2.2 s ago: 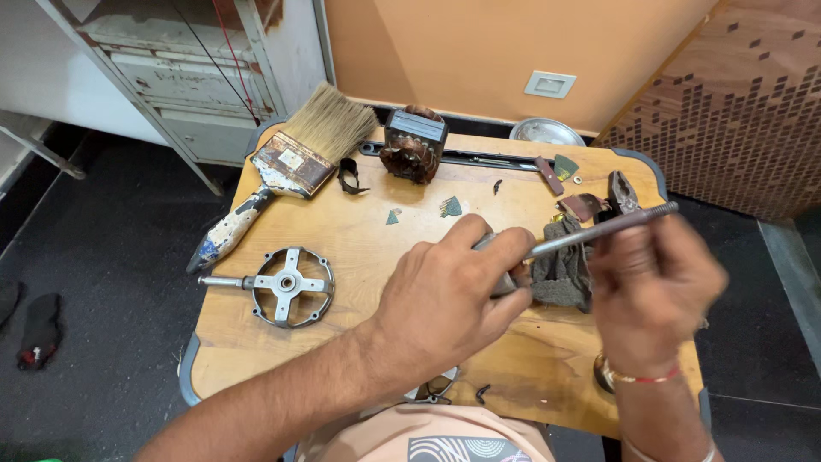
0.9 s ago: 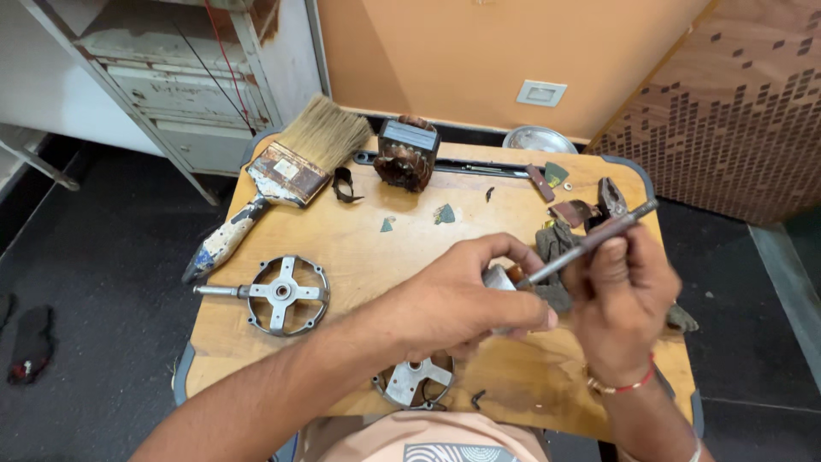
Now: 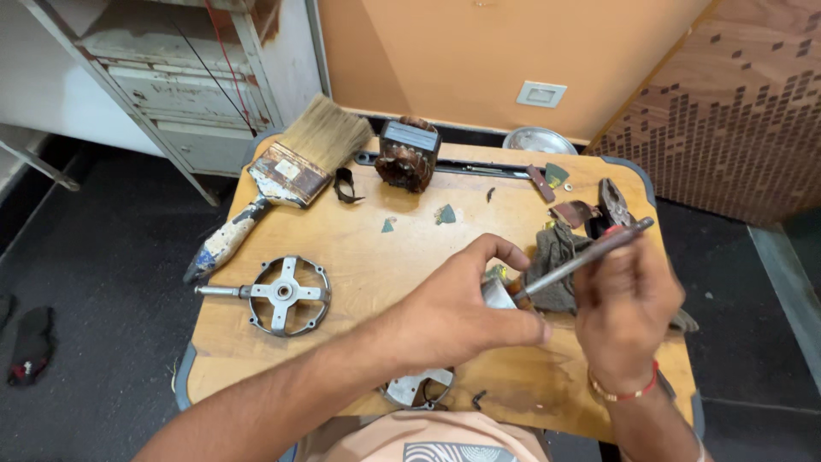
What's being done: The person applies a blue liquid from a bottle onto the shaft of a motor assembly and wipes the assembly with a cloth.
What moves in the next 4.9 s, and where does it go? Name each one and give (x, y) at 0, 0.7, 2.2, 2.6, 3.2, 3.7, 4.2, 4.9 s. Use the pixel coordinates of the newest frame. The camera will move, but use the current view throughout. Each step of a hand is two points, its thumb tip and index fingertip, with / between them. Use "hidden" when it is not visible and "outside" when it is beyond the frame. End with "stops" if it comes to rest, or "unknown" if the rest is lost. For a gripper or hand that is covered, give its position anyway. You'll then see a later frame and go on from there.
metal motor rotor with shaft: (523, 294) (540, 277) (533, 269) (534, 265) (524, 292) (521, 260) (521, 271) (542, 230)
maroon sandpaper strip: (613, 241) (600, 255) (586, 256) (625, 244) (597, 254) (567, 247) (584, 242) (584, 228)
left hand: (548, 334)/(524, 267) (533, 310)/(521, 221) (522, 282)/(524, 211) (525, 293)/(528, 206) (531, 328)/(532, 305) (541, 333)/(536, 304) (529, 304)/(528, 269) (523, 256)/(522, 232)
right hand: (619, 249)/(601, 245) (584, 263)/(589, 263) (605, 259)/(588, 265) (635, 255)/(606, 258) (603, 272)/(574, 267) (579, 258)/(560, 269) (590, 250)/(570, 263) (603, 223)/(588, 245)

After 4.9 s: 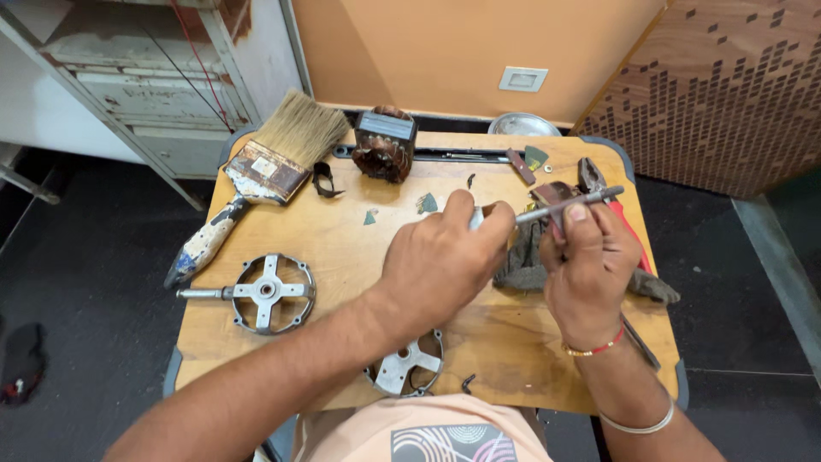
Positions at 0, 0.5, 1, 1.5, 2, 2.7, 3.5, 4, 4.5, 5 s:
metal motor rotor with shaft: (518, 219) (523, 221) (514, 262) (516, 291) (467, 236) (445, 233) (431, 227) (433, 235) (434, 244) (436, 252)
maroon sandpaper strip: (561, 216) (570, 216) (576, 226) (597, 247) (535, 203) (486, 197) (476, 203) (446, 222) (445, 234) (456, 242)
left hand: (501, 246)/(499, 222) (512, 252)/(501, 228) (521, 278)/(515, 284) (512, 303)/(515, 320) (485, 257)/(468, 239) (450, 258)/(438, 238) (430, 250)/(419, 234) (436, 258)/(426, 239) (438, 266)/(436, 237) (446, 277)/(445, 265)
right hand: (579, 210)/(565, 232) (588, 210)/(576, 233) (594, 227)/(576, 241) (597, 262)/(566, 260) (544, 202)/(537, 205) (504, 218)/(503, 190) (476, 213)/(476, 209) (448, 220)/(448, 205) (448, 228)/(445, 221) (476, 242)/(454, 229)

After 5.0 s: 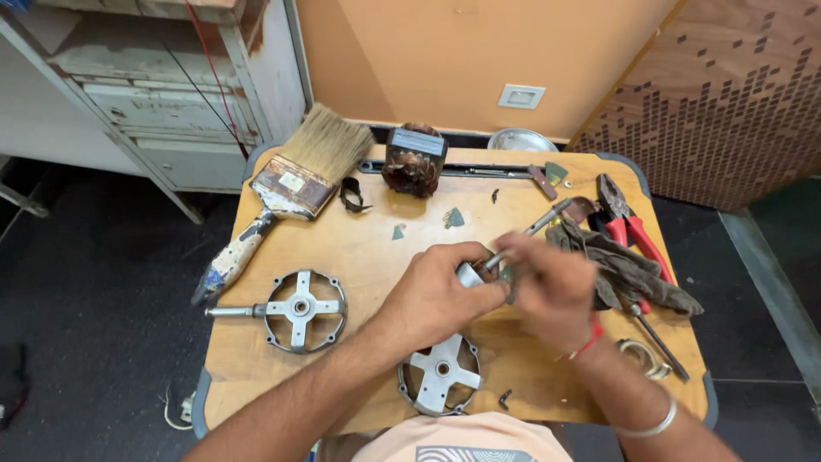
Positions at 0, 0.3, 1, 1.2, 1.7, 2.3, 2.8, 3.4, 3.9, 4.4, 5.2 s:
metal motor rotor with shaft: (489, 264) (488, 270) (495, 256) (494, 247) (495, 241) (485, 266) (488, 268) (501, 282) (500, 253) (481, 232) (481, 225)
maroon sandpaper strip: (509, 254) (549, 226) (515, 250) (527, 238) (544, 229) (499, 265) (545, 241) (550, 254) (559, 237) (527, 238) (548, 229)
left hand: (503, 288)/(496, 276) (511, 294)/(505, 289) (493, 289)/(481, 262) (485, 276)/(477, 251) (474, 262)/(472, 246) (500, 296)/(487, 285) (507, 316)/(494, 231) (507, 328)/(518, 284) (491, 280)/(493, 180) (473, 250)/(471, 178) (465, 225)/(468, 176)
right hand: (528, 254)/(509, 242) (556, 221)/(542, 220) (514, 246)/(510, 239) (526, 232)/(522, 220) (549, 220)/(541, 217) (507, 257)/(498, 250) (551, 226)/(540, 221) (553, 243)/(547, 241) (571, 219)/(560, 218) (534, 218)/(526, 209) (563, 202)/(552, 194)

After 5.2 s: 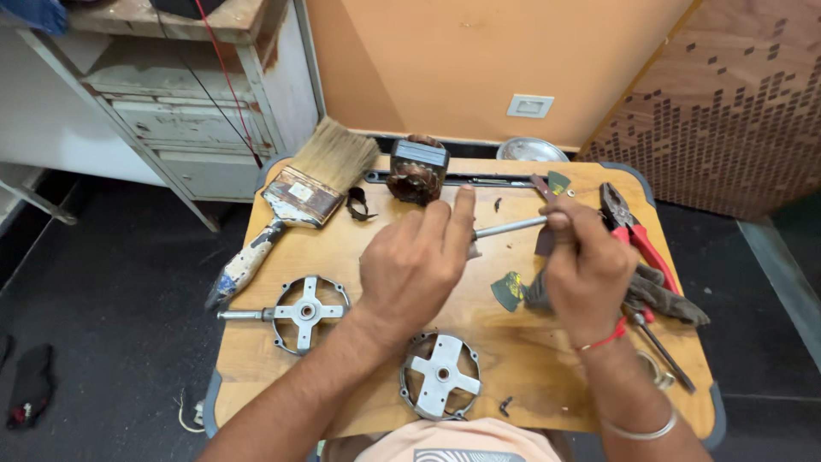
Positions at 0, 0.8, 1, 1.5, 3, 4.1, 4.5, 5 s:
metal motor rotor with shaft: (480, 234) (507, 273) (507, 259) (503, 250) (493, 251) (492, 235) (498, 264) (499, 261)
maroon sandpaper strip: (548, 237) (525, 270) (562, 239) (570, 239) (527, 251) (541, 245) (526, 266) (552, 255)
left hand: (465, 234)/(466, 186) (502, 328)/(507, 309) (501, 303)/(486, 273) (498, 280)/(468, 250) (482, 274)/(470, 245) (455, 236)/(455, 205) (493, 310)/(487, 265) (491, 294)/(480, 262)
right hand: (563, 211)/(552, 204) (549, 260)/(527, 249) (580, 219)/(557, 212) (584, 217)/(573, 217) (540, 240)/(525, 231) (560, 218)/(547, 210) (539, 249)/(526, 240) (565, 224)/(550, 222)

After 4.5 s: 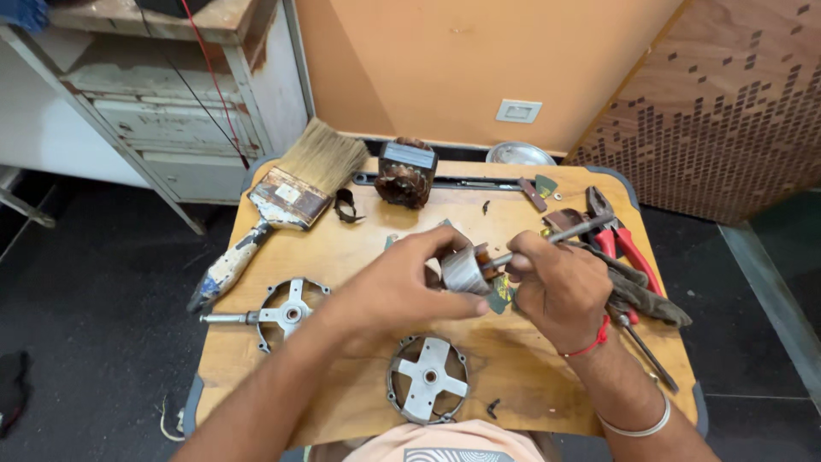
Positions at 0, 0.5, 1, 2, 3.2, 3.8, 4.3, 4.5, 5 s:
metal motor rotor with shaft: (488, 266) (489, 263) (474, 245) (480, 248) (459, 237) stops
maroon sandpaper strip: (516, 268) (541, 258) (544, 242) (492, 251) (615, 200) (571, 238) (562, 264) (556, 266) (532, 242)
left hand: (482, 312)/(476, 268) (480, 296)/(470, 264) (445, 246)/(451, 221) (450, 257)/(461, 222) (453, 256)/(434, 227) (449, 258)/(436, 233) (449, 252)/(434, 228) (449, 253)/(434, 232) (451, 255)/(432, 219)
right hand: (529, 252)/(515, 242) (554, 227)/(540, 225) (558, 219)/(547, 212) (508, 240)/(496, 229) (646, 198)/(640, 196) (568, 248)/(595, 226) (540, 269)/(556, 288) (533, 278)/(550, 288) (545, 241)/(570, 216)

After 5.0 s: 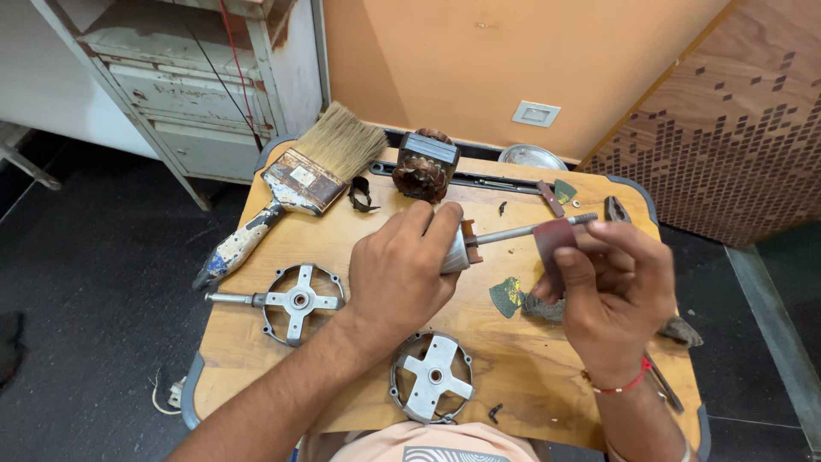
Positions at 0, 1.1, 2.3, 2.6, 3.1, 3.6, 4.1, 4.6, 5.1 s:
metal motor rotor with shaft: (480, 240) (483, 244) (506, 246) (485, 229) (488, 243) (494, 267) (499, 249) stops
maroon sandpaper strip: (555, 249) (561, 253) (514, 264) (563, 240) (584, 250) (509, 272) (540, 252) (541, 256) (502, 260)
left hand: (469, 255)/(454, 217) (460, 244)/(460, 223) (472, 240)/(481, 216) (450, 227)/(460, 203) (446, 230)/(462, 203) (480, 322)/(470, 247) (474, 274)/(468, 242) (464, 244)/(469, 217) (472, 241)/(485, 212)
right hand: (569, 249)/(598, 225) (577, 233)/(563, 218) (531, 252)/(519, 241) (578, 222)/(571, 213) (594, 228)/(591, 214) (520, 269)/(511, 256) (555, 248)/(542, 227) (561, 248)/(547, 227) (525, 264)/(514, 234)

